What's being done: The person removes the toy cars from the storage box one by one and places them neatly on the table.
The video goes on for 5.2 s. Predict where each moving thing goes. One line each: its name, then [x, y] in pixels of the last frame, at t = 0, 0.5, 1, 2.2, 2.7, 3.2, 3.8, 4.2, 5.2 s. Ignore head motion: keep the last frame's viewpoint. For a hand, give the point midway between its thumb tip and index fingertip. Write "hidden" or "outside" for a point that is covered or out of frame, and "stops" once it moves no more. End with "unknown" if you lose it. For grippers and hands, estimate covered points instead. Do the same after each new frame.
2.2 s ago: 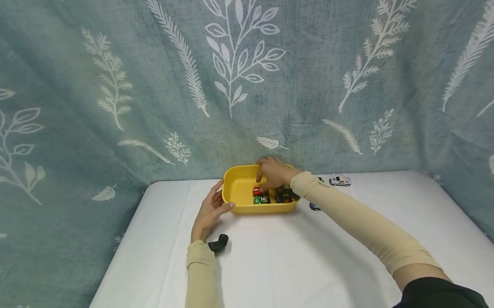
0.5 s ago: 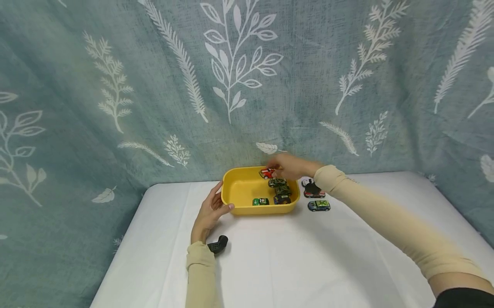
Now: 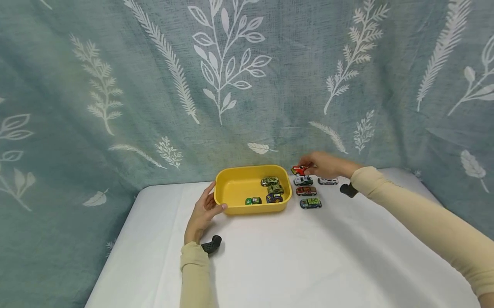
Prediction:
red toy car: [300, 170] [327, 181] [333, 191] stops
right hand: [304, 169] [332, 180] [337, 188] [333, 186] [330, 182] [298, 169] [259, 191] [258, 194] [263, 198]

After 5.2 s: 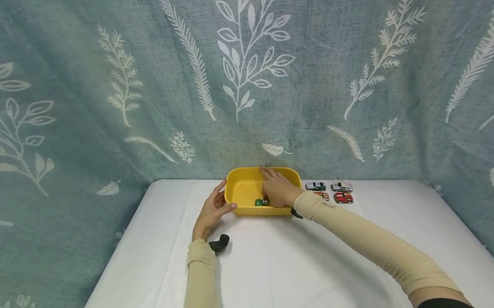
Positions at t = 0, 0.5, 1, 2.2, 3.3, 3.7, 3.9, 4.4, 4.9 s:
bright green toy car: [262, 203] [261, 199] [280, 185] [350, 208] stops
right hand: [274, 200] [270, 198] [286, 185] [357, 208] [356, 211] [344, 187] [317, 179] [288, 179] [290, 179]

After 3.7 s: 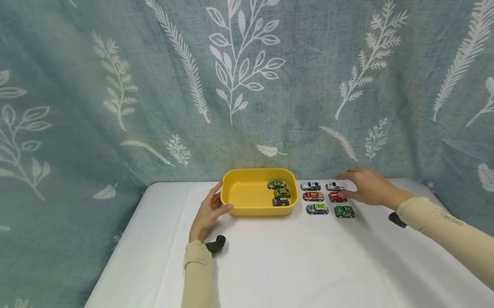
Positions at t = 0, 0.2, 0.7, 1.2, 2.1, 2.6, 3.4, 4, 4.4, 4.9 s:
green camouflage toy car: [276, 185] [276, 185] [276, 185] [275, 185] [274, 185] [275, 184] [322, 168] [356, 183] [361, 183] [361, 185]
right hand: [338, 186] [310, 179] [283, 180] [285, 179] [281, 183] [283, 181] [328, 165] [362, 180] [366, 180] [366, 182]

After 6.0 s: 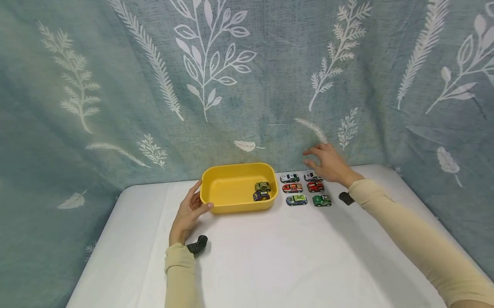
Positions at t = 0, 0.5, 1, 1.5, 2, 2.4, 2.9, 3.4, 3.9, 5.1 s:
olive green toy car: [262, 187] [262, 187] [262, 186] [262, 187] [266, 168] [295, 160] [329, 165] [349, 172] [347, 182] [340, 184]
right hand: [308, 159] [271, 176] [266, 183] [268, 184] [272, 167] [300, 158] [334, 163] [352, 169] [351, 179] [344, 182]

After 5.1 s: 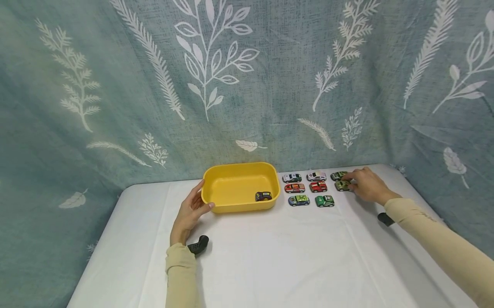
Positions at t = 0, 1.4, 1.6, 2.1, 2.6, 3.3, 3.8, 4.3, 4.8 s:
dark blue toy car: [263, 196] [263, 196] [263, 196] [262, 197] [263, 196] [263, 196] [263, 181] [275, 171] [291, 174]
right hand: [347, 183] [276, 182] [271, 185] [267, 194] [268, 195] [269, 194] [269, 180] [280, 171] [296, 175]

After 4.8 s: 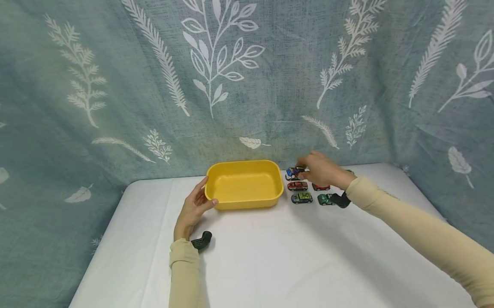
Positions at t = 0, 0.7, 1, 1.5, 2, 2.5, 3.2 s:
dark blue toy car: [294, 172] [327, 179] [346, 186] [351, 195] stops
right hand: [300, 173] [332, 179] [349, 186] [354, 193] stops

